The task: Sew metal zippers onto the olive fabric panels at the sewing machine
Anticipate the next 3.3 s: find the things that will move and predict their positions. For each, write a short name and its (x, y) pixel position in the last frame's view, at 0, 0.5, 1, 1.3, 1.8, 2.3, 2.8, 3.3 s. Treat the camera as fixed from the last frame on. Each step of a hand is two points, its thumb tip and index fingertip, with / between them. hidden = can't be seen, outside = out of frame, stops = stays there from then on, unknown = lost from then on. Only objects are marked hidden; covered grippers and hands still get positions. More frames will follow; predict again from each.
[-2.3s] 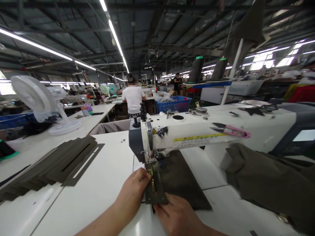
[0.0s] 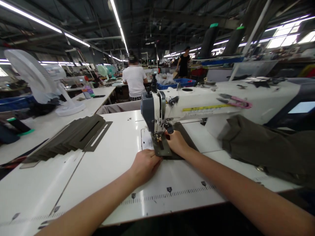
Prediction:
olive fabric pocket panel with metal zipper: (171, 144) (172, 143) (171, 142) (175, 143) (175, 142) (173, 138) (172, 134) (170, 133)
left hand: (161, 159)/(161, 163) (160, 160)/(161, 162) (162, 163)/(160, 165) (156, 166)/(158, 154) (159, 162)/(163, 160) (158, 150)/(161, 151) (155, 147)/(158, 145) (155, 144)/(156, 146)

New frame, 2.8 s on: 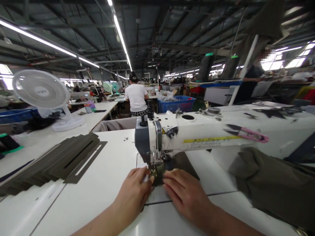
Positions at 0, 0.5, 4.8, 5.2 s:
olive fabric pocket panel with metal zipper: (173, 166) (171, 164) (186, 181) (185, 191)
left hand: (152, 184)/(156, 181) (152, 178)/(154, 181) (219, 227)/(222, 211) (152, 184)/(154, 181)
right hand: (165, 185)/(160, 181) (163, 178)/(155, 173) unknown

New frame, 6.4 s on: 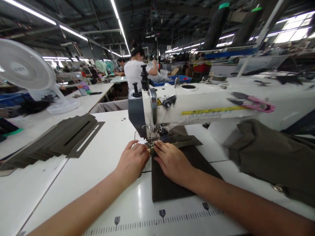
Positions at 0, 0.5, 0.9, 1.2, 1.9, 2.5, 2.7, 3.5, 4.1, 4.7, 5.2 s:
olive fabric pocket panel with metal zipper: (181, 153) (182, 155) (179, 151) (177, 151) (177, 150) (159, 178) (160, 185) (162, 175) (168, 167) (178, 175) (175, 177)
left hand: (149, 153)/(150, 154) (149, 155)/(150, 154) (149, 151)/(149, 153) (149, 150)/(149, 153) (148, 149)/(147, 152) (146, 176)/(156, 170) (153, 171)/(156, 164) (158, 174)/(159, 165) (152, 150)/(150, 152) (148, 170)/(149, 173) (152, 169)/(157, 162)
right hand: (156, 156)/(153, 148) (153, 157)/(154, 150) (154, 154)/(153, 149) (156, 148)/(153, 150) (156, 147)/(153, 148) (175, 193)/(171, 197) (172, 175)/(175, 186) (173, 176)/(175, 190) (115, 213)/(127, 183) unknown

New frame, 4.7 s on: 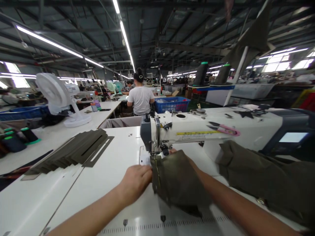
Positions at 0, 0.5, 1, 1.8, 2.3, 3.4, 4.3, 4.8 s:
olive fabric pocket panel with metal zipper: (176, 182) (175, 188) (175, 190) (172, 185) (173, 190) (172, 183) (174, 182) (173, 172)
left hand: (153, 176)/(153, 180) (155, 179)/(160, 173) (153, 178)/(155, 177) (151, 171)/(154, 166) (153, 172)/(159, 170) (152, 179)/(158, 175) (152, 182)/(158, 181) (153, 174)/(159, 173)

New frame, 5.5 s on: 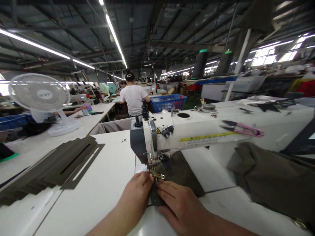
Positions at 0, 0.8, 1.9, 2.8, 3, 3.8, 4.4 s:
olive fabric pocket panel with metal zipper: (173, 174) (175, 176) (175, 175) (174, 169) (173, 167) (175, 168) (172, 167)
left hand: (150, 187)/(157, 181) (146, 200)/(159, 183) (149, 199)/(158, 188) (151, 187)/(159, 185) (151, 186)/(157, 183) (153, 188)/(157, 186) (149, 186)/(154, 185)
right hand: (162, 199)/(155, 194) (159, 171)/(162, 173) unknown

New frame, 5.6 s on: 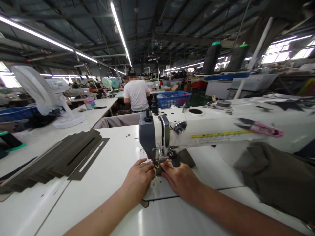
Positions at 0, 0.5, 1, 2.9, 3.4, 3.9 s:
olive fabric pocket panel with metal zipper: (176, 159) (171, 160) (193, 193) (190, 189) (183, 180) (194, 189)
left hand: (155, 173)/(158, 175) (156, 175)/(157, 174) (174, 198)/(179, 200) (183, 228)/(190, 219) (216, 219)/(218, 201) (167, 193)/(170, 191)
right hand: (165, 172)/(160, 169) (176, 168)/(174, 166) unknown

